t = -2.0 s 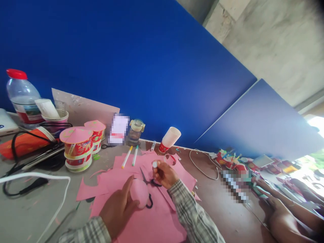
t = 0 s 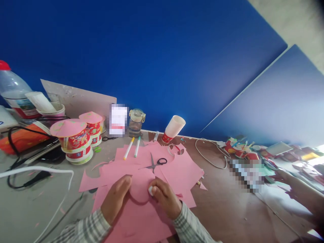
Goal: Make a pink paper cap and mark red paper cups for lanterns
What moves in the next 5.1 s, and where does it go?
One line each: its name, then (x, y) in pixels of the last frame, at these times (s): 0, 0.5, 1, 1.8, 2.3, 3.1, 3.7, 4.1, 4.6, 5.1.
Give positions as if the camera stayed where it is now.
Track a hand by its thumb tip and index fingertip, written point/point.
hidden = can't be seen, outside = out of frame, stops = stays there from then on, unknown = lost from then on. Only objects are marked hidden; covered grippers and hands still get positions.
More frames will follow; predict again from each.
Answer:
pink paper circle cap: (141, 186) (136, 184) (139, 184) (137, 192) (137, 193) (138, 196) stops
white glue stick: (151, 190) (151, 188) (150, 189) (147, 189) (142, 195) (144, 204) (143, 197) (145, 218) (146, 204) (145, 199)
right hand: (151, 187)/(150, 194) (155, 181)/(150, 187) (151, 184)/(149, 193) (148, 190)/(143, 186) (141, 198)/(138, 193) (141, 208)/(137, 204) (142, 199)/(139, 197) (142, 220)/(139, 218) (143, 207)/(141, 204) (143, 200)/(142, 200)

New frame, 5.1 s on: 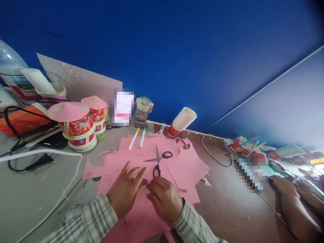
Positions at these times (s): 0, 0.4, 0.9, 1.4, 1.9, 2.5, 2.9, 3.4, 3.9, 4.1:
white glue stick: (148, 192) (157, 193) (149, 209) (151, 196) (149, 190) (149, 191) (155, 203) (148, 193) (154, 191) (148, 191)
right hand: (147, 192)/(145, 192) (153, 197)/(151, 193) (148, 210)/(145, 209) (149, 198)/(147, 198) (147, 191)/(144, 191) (147, 192)/(144, 191) (152, 207)/(149, 203) (146, 195)/(145, 195) (153, 193)/(150, 189) (145, 193)/(145, 193)

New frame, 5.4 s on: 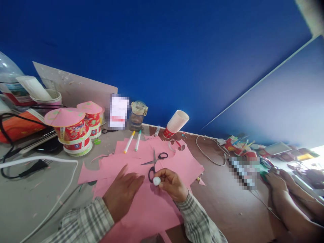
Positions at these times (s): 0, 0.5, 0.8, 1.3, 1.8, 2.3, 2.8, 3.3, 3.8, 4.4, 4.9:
pink paper circle cap: (140, 190) (140, 186) (140, 186) (140, 186) (142, 187) (144, 183) (143, 181) (144, 185) (147, 181) (145, 183) (143, 185)
white glue stick: (156, 181) (158, 170) (157, 169) stops
left hand: (137, 186)/(145, 178) (141, 197)/(140, 174) (140, 196)/(139, 179) (135, 186)/(136, 176) (135, 183)/(136, 184) (138, 182)/(138, 178) (139, 180)/(139, 176) (142, 187)/(138, 191) (143, 186)/(140, 192) (139, 188)/(140, 191) (139, 190)/(142, 190)
right hand: (158, 185)/(156, 177) (159, 174)/(157, 169) (158, 169)/(157, 168) (169, 170)/(165, 165) (160, 177)/(158, 170) (156, 179)/(153, 183) (154, 181)/(151, 182) (152, 183)/(150, 182) (149, 184)/(150, 173) (148, 187)/(148, 175) (148, 186)/(148, 194)

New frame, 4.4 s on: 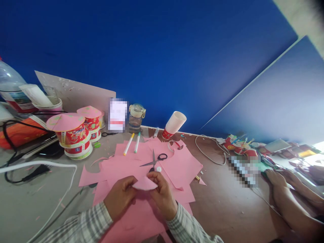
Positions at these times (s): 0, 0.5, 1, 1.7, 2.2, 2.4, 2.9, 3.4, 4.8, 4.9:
pink paper circle cap: (145, 184) (143, 186) (143, 193) (145, 195) (144, 188) (143, 189) (145, 188) (140, 185) (133, 190) (133, 190)
red and white paper cup: (178, 119) (178, 119) (178, 119) (178, 119) (178, 119) (178, 119) (178, 119) (178, 119) (188, 104) (167, 126)
left hand: (139, 189)/(140, 192) (139, 191)/(141, 191) (139, 191)/(141, 195) (132, 177)/(136, 172) (140, 185)/(139, 172) (138, 180)/(139, 172) (138, 182)/(137, 170) (135, 178)/(134, 171) (128, 176)/(129, 166) (131, 180)/(128, 162)
right hand: (147, 188)/(147, 176) (147, 187)/(148, 195) (146, 192)/(143, 191) (152, 191)/(149, 174) (151, 191)/(148, 178) (151, 189)/(149, 178) (153, 183)/(151, 173) (167, 166)/(162, 165) (199, 108)/(190, 110) (181, 125)/(171, 132)

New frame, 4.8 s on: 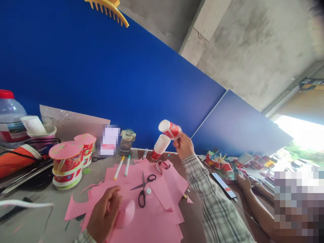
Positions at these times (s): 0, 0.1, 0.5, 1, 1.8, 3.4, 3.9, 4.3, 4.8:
red and white paper cup: (170, 130) (155, 148) (121, 197) (120, 195) (120, 193) (117, 194) (125, 185) (134, 191) (135, 193)
white marker with green end: (127, 166) (127, 166) (127, 166) (127, 166) (127, 164) (168, 181) (160, 183) (161, 191) (155, 204)
green marker cap: (129, 157) (129, 157) (129, 157) (129, 157) (130, 157) hidden (111, 189) hidden hidden
left hand: (122, 199)/(121, 190) (124, 203)/(121, 186) (126, 205)/(119, 185) unknown
right hand: (178, 133)/(172, 134) (166, 147)/(159, 154) (136, 197)/(132, 206) (160, 186)/(157, 188) (125, 165)/(124, 161) (173, 178)/(170, 179) (167, 182)/(163, 179) (168, 190)/(157, 190) (155, 209)/(147, 195)

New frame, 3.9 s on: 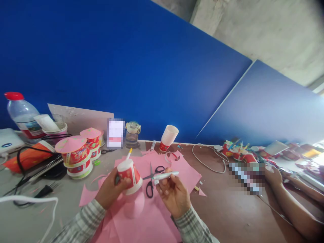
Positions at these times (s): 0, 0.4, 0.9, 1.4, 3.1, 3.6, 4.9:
red and white paper cup: (130, 177) (138, 183) (139, 185) (139, 188) stops
white marker with green end: (166, 175) (164, 184) (157, 195) (159, 198) (159, 200) (160, 198) (162, 197)
left hand: (130, 179)/(129, 168) (135, 182)/(140, 175) (135, 188)/(141, 175) (139, 191)/(141, 176) (139, 193)/(142, 173) (138, 193)/(141, 175) (134, 192)/(138, 174)
right hand: (172, 175)/(168, 172) (172, 184)/(161, 184) (157, 204)/(149, 188) (154, 198)/(151, 187) (152, 197)/(148, 190) (153, 193)/(149, 188) (156, 194)/(151, 188)

